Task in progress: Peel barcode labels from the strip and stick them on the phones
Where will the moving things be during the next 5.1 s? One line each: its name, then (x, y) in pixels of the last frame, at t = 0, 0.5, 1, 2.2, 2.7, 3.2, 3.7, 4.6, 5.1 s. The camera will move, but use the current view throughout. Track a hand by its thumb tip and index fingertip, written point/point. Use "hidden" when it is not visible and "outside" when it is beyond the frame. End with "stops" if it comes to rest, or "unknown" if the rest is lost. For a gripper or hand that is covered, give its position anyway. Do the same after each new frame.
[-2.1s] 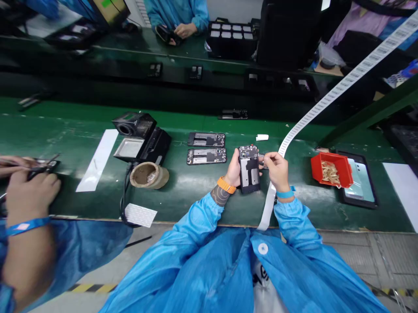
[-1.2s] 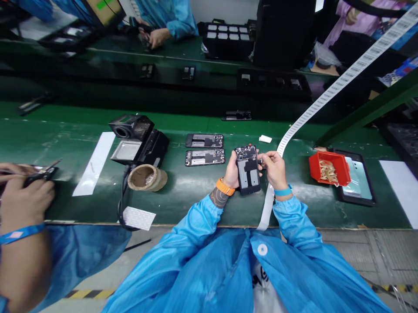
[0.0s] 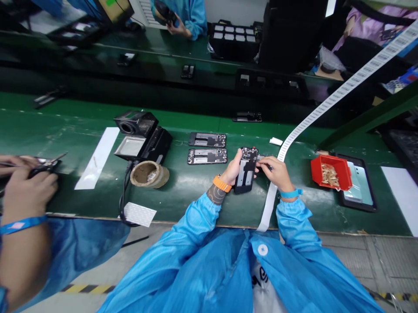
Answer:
left hand: (239, 148)/(259, 163) (234, 148)/(257, 155) (233, 148)/(260, 154) (236, 151)/(266, 161) (236, 150)/(265, 160) (236, 150)/(265, 159) (236, 150)/(263, 158) (236, 150)/(263, 158) (239, 149)/(264, 162)
right hand: (262, 164)/(257, 165) (264, 161)/(262, 164) (267, 157)/(266, 160) (267, 157)/(267, 160) (267, 157)/(268, 158) (267, 157)/(267, 159) (270, 156)/(269, 158) (268, 156)/(268, 158) (265, 160)/(266, 160)

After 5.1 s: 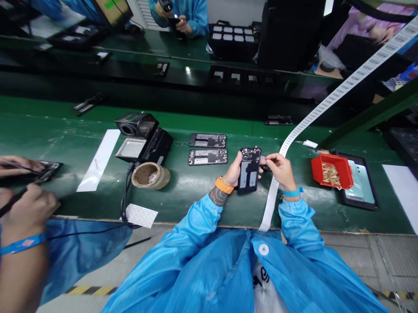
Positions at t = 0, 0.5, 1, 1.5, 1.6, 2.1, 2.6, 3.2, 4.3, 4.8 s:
left hand: (239, 149)/(264, 161) (236, 150)/(262, 158) (236, 148)/(253, 152) (231, 150)/(257, 148) (232, 150)/(258, 149) (231, 148)/(254, 147) (231, 146)/(253, 148) (246, 150)/(255, 156) (258, 157)/(251, 157) (258, 158)/(251, 156)
right hand: (266, 160)/(266, 159) (266, 158)/(266, 162) (249, 166)/(249, 169) (263, 161)/(264, 163) (267, 160)/(268, 162) (261, 161)/(262, 163) (260, 162)/(261, 164) (254, 163)/(254, 165) (256, 164)/(258, 167) (257, 165)/(259, 168)

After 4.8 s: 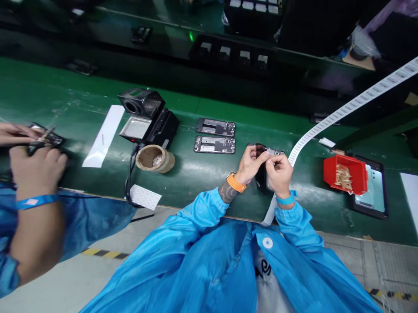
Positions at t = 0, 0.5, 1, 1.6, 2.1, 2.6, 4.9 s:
black phone with exposed circuitry: (261, 167) (260, 160) (261, 157) (261, 159) (260, 157) (265, 160) hidden
left hand: (270, 153)/(261, 150) (260, 146)/(257, 147) (266, 153)/(260, 146) (260, 150)/(259, 147) (265, 154)/(258, 145) (259, 147)/(269, 152) unknown
right hand: (268, 160)/(269, 163) (262, 164)/(267, 164) (262, 164)/(264, 164) (262, 164)/(264, 166) (264, 164)/(264, 164) (262, 170)/(264, 173) (276, 150)/(275, 151)

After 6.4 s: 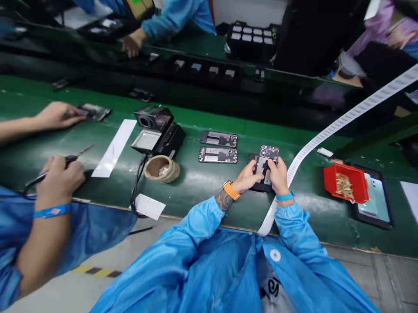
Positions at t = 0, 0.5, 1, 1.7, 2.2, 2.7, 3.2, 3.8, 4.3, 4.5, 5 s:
black phone with exposed circuitry: (266, 166) (256, 169) (268, 182) (267, 178) (265, 168) (252, 167) (241, 165) (241, 164) (250, 166) (255, 167) (254, 170)
long white barcode label strip: (323, 135) (323, 135) (311, 147) (312, 154) (299, 150) stops
small white barcode label: hidden hidden hidden hidden (301, 181) (258, 168) (238, 186) (238, 188) hidden hidden hidden
left hand: (263, 178)/(262, 167) (254, 167)/(261, 158) (271, 176)/(281, 183) (268, 167)/(285, 177) (257, 156)/(277, 164) unknown
right hand: (269, 161)/(268, 158) (289, 163)/(289, 157) (277, 208)/(277, 196) (281, 208)/(276, 207) (300, 183)/(299, 185) (259, 168)/(259, 172) (238, 182)/(243, 189) (237, 185)/(243, 191) (256, 168)/(256, 168) (257, 168)/(261, 161) (259, 168)/(262, 166)

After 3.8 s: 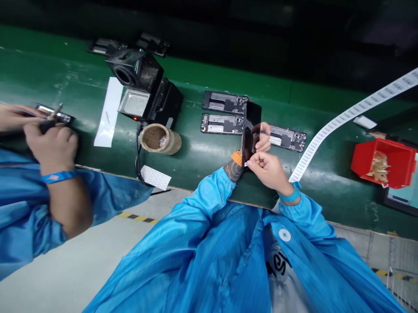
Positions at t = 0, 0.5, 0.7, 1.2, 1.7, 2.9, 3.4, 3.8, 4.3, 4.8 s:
black phone with exposed circuitry: (251, 135) (262, 137) (268, 138) (267, 142) (268, 157) (287, 12) (265, 10) stops
black phone with exposed circuitry: (285, 137) (285, 137) (285, 137) (285, 137) (285, 137) (285, 137) (289, 140) (289, 148) (289, 160) (288, 160)
long white barcode label strip: (338, 122) (338, 122) (338, 122) (338, 122) (338, 122) (378, 92) (356, 111) (356, 111) (368, 129) (369, 133)
right hand: (246, 161)/(252, 168) (270, 142)/(270, 141) (271, 142)/(277, 132) (274, 141)/(277, 139) (277, 153)/(273, 147) (318, 127)/(309, 129) (350, 134)/(340, 138) (291, 186)/(290, 177) (294, 186)/(288, 181) (289, 190)/(290, 181)

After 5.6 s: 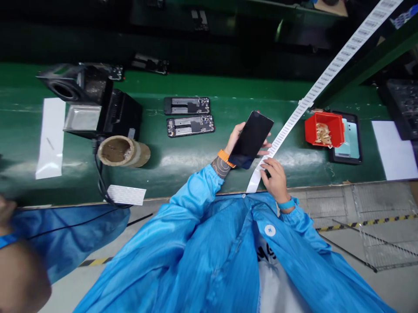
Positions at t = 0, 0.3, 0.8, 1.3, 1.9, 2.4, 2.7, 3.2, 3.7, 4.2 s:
black phone with exposed circuitry: (251, 139) (246, 136) (246, 135) (245, 136) (236, 125) (231, 125) (228, 121) (229, 121) (227, 121) (240, 128)
long white barcode label strip: (302, 108) (293, 108) (289, 103) (289, 104) (282, 92) stops
small white barcode label: hidden hidden hidden hidden (262, 114) (253, 122) (230, 142) (228, 146) (228, 146) hidden
left hand: (245, 120)/(267, 132) (237, 116)/(263, 125) (236, 116)/(262, 124) (234, 115)/(261, 122) (223, 112)/(246, 111) (219, 110)/(240, 110) (215, 109)/(235, 105) (213, 109)/(235, 106) (212, 107)/(235, 105) (231, 109)/(235, 115)
right hand: (263, 170)/(260, 165) (264, 169)/(260, 162) (265, 168)/(261, 164) (266, 168)/(265, 169) (262, 117)/(267, 118) (253, 120)/(254, 121) (231, 141)/(235, 142) (230, 143)/(234, 145) (231, 140)/(240, 140) (241, 131)/(243, 124)

